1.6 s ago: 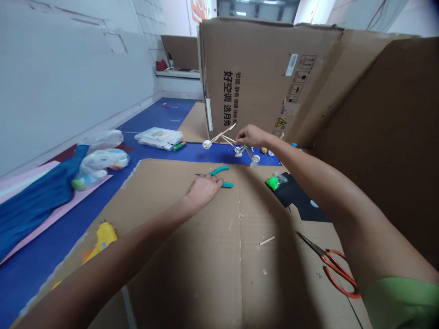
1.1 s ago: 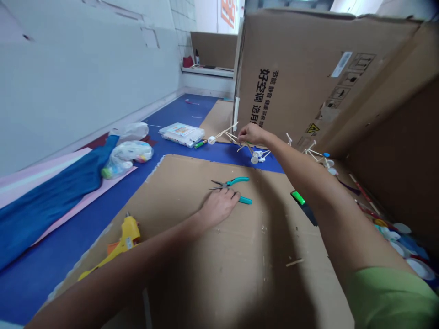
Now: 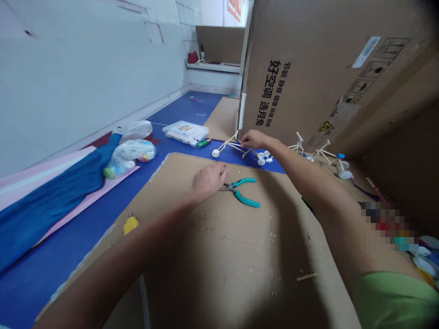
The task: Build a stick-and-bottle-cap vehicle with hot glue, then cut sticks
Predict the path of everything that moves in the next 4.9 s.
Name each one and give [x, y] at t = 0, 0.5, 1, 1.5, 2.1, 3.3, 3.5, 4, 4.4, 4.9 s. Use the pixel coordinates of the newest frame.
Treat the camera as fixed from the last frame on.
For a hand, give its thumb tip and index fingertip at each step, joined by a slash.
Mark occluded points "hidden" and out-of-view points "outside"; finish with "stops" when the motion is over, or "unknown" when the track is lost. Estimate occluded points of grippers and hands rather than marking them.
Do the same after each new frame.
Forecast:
left hand: [225, 172]/[225, 168] [214, 164]/[213, 162] [215, 166]/[214, 163] [214, 167]/[214, 164] [227, 193]/[227, 186] outside [258, 305]/[265, 244] [298, 320]/[292, 261] [230, 243]/[231, 230] [210, 202]/[217, 201]
right hand: [242, 147]/[241, 147] [243, 147]/[242, 147] [243, 147]/[242, 146] [251, 142]/[251, 143] [276, 221]/[275, 223] outside/[268, 327] outside/[271, 316] outside [319, 242]/[313, 248] [323, 196]/[326, 192]

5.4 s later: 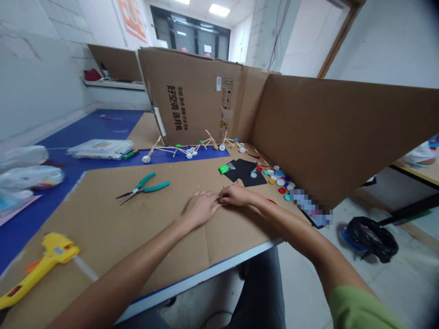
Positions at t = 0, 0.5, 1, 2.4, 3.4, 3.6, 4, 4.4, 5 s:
wooden chopstick: hidden hidden hidden [162, 186] [134, 192] [91, 182] [105, 180] [110, 178] [47, 178]
wooden chopstick: hidden hidden hidden [163, 186] [135, 193] [91, 183] [105, 182] [110, 181] [48, 180]
red and clear chopstick wrapper: hidden [261, 154] hidden [173, 197] [168, 199] [188, 183] [224, 164] [234, 168] [214, 176]
left hand: [216, 205]/[217, 202] [241, 179]/[240, 178] [256, 163]/[255, 164] [181, 193]/[187, 200] [107, 178]/[121, 185] [38, 177]/[63, 184] [70, 175]/[87, 180] [76, 175]/[92, 180] outside/[28, 178]
right hand: [225, 198]/[223, 199] [259, 163]/[264, 160] unknown

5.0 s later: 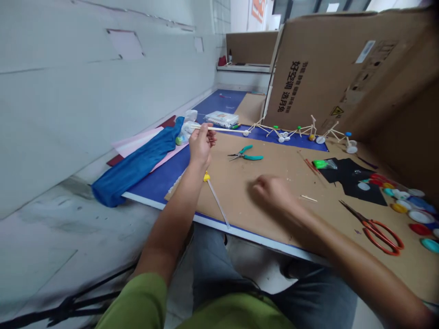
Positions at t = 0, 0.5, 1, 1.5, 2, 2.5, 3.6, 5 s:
wooden chopstick: [218, 129] [239, 135] [256, 158] [284, 165] [268, 177] [266, 180] [269, 181] [279, 176]
wooden chopstick: [218, 130] [239, 136] [256, 160] [285, 167] [269, 178] [267, 181] [270, 181] [279, 177]
yellow hot glue gun: [206, 176] [206, 176] [206, 176] [194, 172] [204, 169] [205, 170] [201, 170] [201, 170]
left hand: [205, 119]/[211, 126] [227, 125]/[231, 132] [246, 156]/[251, 157] [187, 181]/[185, 178] [190, 172]/[192, 168] [190, 174]/[193, 172] [269, 169]/[265, 174] [280, 165]/[275, 168]
right hand: [261, 186]/[262, 182] [210, 202]/[214, 204] [255, 168]/[249, 162] [278, 163]/[275, 170] [264, 175]/[269, 185] [260, 179]/[265, 187] [265, 180]/[267, 188] [347, 232]/[332, 216]

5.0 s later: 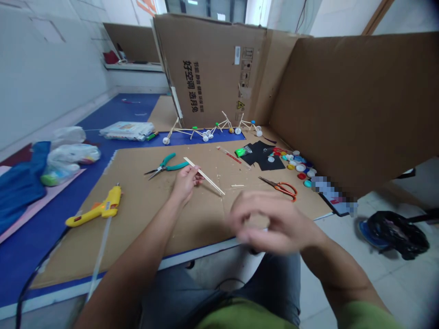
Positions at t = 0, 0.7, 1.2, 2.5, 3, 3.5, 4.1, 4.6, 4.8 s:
wooden chopstick: [204, 176] [202, 165] [209, 176] [216, 175] [212, 175] [212, 180] [213, 184] stops
wooden chopstick: [204, 177] [203, 165] [210, 176] [217, 176] [213, 182] [219, 197] [213, 199] [229, 180] [230, 182]
orange-handled scissors: [281, 187] [261, 175] [228, 171] [231, 161] [231, 163] [233, 167] [227, 169] [245, 158] [244, 158]
left hand: [200, 166]/[199, 170] [208, 171]/[206, 177] [214, 177]/[213, 183] [216, 181]/[218, 185] [213, 179]/[213, 186] [210, 185]/[211, 188] [214, 188]/[214, 188] [212, 189]/[214, 189] [216, 184]/[217, 187]
right hand: [245, 214]/[233, 204] [261, 180]/[258, 170] [219, 176]/[222, 169] [219, 165]/[228, 159] [220, 166]/[228, 161] [221, 170]/[227, 167] [216, 173]/[223, 169] [235, 154]/[240, 153] [233, 156]/[239, 155]

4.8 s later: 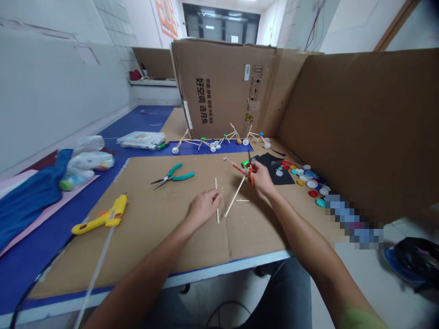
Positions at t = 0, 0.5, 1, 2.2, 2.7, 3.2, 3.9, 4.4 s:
wooden chopstick: [235, 196] [208, 194] [188, 178] [204, 186] [213, 186] [213, 190] stops
orange-handled scissors: [250, 172] [240, 188] [231, 179] [226, 178] [232, 191] [231, 197] [229, 201] [229, 202]
left hand: [220, 197]/[221, 200] [210, 189]/[209, 195] [187, 176]/[186, 170] [204, 185]/[206, 178] [210, 188]/[215, 188] [214, 189]/[218, 191] [214, 191]/[214, 199] [215, 191]/[216, 197]
right hand: [239, 170]/[245, 168] [242, 195]/[240, 189] [231, 183]/[230, 181] [217, 181]/[225, 179] [221, 196]/[228, 193] [223, 201]/[230, 199] [221, 204]/[228, 203] [220, 205]/[228, 203]

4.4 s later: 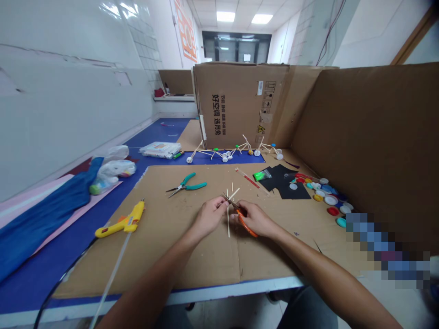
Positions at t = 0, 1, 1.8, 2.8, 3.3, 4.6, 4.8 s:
wooden chopstick: [226, 202] [226, 203] [226, 203] [218, 212] [218, 194] [222, 202] [222, 203]
orange-handled scissors: [240, 216] [240, 216] [240, 216] [240, 216] [246, 204] [240, 213] [240, 213]
left hand: [227, 203]/[227, 210] [227, 203]/[229, 209] [227, 203]/[229, 209] [226, 204]/[227, 210] [214, 194]/[221, 196] [225, 200]/[227, 206] [225, 201]/[228, 206]
right hand: [231, 218]/[239, 217] [230, 218]/[240, 216] [231, 216]/[240, 215] [231, 217]/[237, 217] [234, 202]/[238, 204] [231, 215]/[235, 214] [231, 215]/[235, 214]

